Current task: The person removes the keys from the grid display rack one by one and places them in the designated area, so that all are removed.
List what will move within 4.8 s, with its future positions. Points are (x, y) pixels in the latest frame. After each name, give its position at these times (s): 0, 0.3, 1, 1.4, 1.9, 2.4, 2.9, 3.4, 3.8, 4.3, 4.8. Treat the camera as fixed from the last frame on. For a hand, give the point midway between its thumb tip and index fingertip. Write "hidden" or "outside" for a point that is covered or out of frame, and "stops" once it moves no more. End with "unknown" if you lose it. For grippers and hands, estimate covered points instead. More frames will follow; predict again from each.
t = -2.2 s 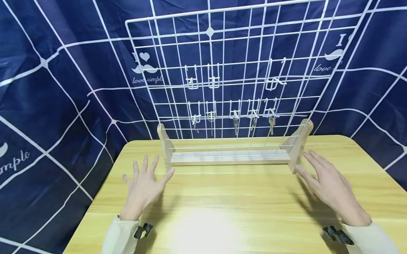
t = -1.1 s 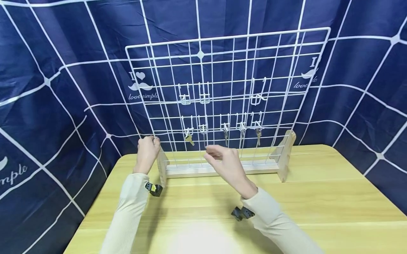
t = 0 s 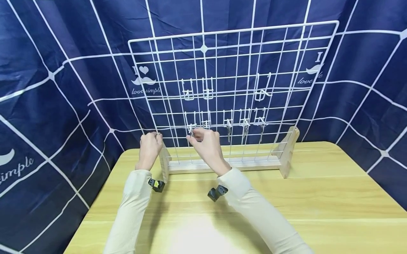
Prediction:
small silver key: (189, 140) (188, 138) (188, 137) (190, 140) (193, 141) (203, 151) (204, 170) (203, 186) (204, 190) (206, 192) (206, 193)
right hand: (194, 134) (193, 132) (196, 130) (197, 133) (201, 134) (210, 145) (210, 164) (210, 181) (210, 188) stops

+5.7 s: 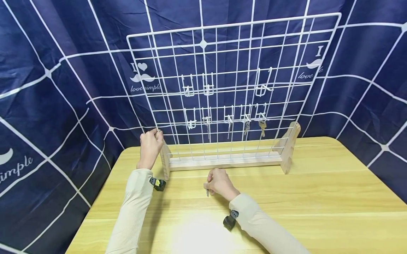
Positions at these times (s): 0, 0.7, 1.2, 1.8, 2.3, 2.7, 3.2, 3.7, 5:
small silver key: (209, 128) (209, 128) (209, 128) (207, 128) (205, 130) (205, 129) (206, 129) (210, 132) (215, 165)
right hand: (212, 186) (215, 175) (215, 133) (211, 127) (213, 124) (212, 124) (215, 123) (218, 125) (224, 161)

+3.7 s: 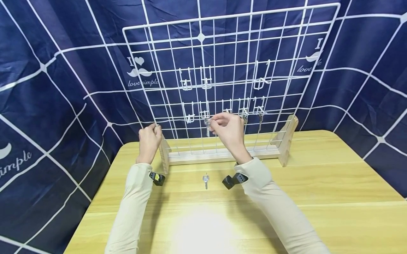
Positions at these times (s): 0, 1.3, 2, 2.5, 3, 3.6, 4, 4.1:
small silver key: (208, 127) (214, 159) (215, 172) (216, 177) (215, 180) stops
right hand: (217, 119) (222, 155) (223, 168) (224, 175) (223, 178) stops

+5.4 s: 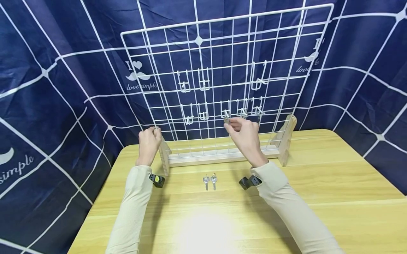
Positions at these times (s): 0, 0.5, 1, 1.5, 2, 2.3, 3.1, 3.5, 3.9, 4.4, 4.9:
small silver key: (227, 123) (226, 124) (227, 123) (229, 126) (229, 143) (231, 152) (227, 174) (224, 179) (222, 175) (225, 178) (224, 180)
right hand: (232, 122) (231, 118) (232, 118) (236, 122) (234, 140) (234, 149) (234, 170) (230, 176) (229, 172) (229, 174) (229, 176)

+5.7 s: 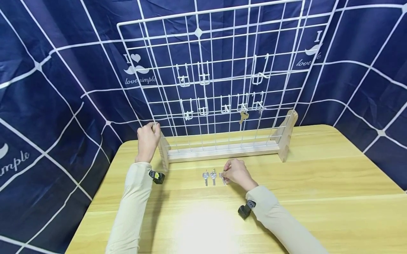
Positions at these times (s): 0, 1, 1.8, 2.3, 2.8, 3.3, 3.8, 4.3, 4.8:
small silver key: (244, 116) (244, 116) (244, 116) (244, 116) (244, 116) (242, 119) (243, 120) (246, 121) (243, 145)
right hand: (230, 175) (228, 175) (231, 177) (229, 172) (248, 126) (248, 115) (251, 112) (254, 115) (250, 140)

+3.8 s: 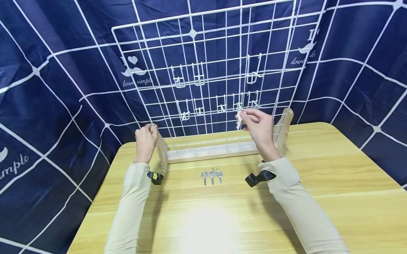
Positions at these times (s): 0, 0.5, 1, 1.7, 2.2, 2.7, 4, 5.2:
small silver key: (239, 119) (242, 121) (240, 144) (232, 168) (228, 174) stops
right hand: (246, 111) (249, 114) (247, 139) (237, 164) (233, 170) (231, 172) (233, 171) (239, 169)

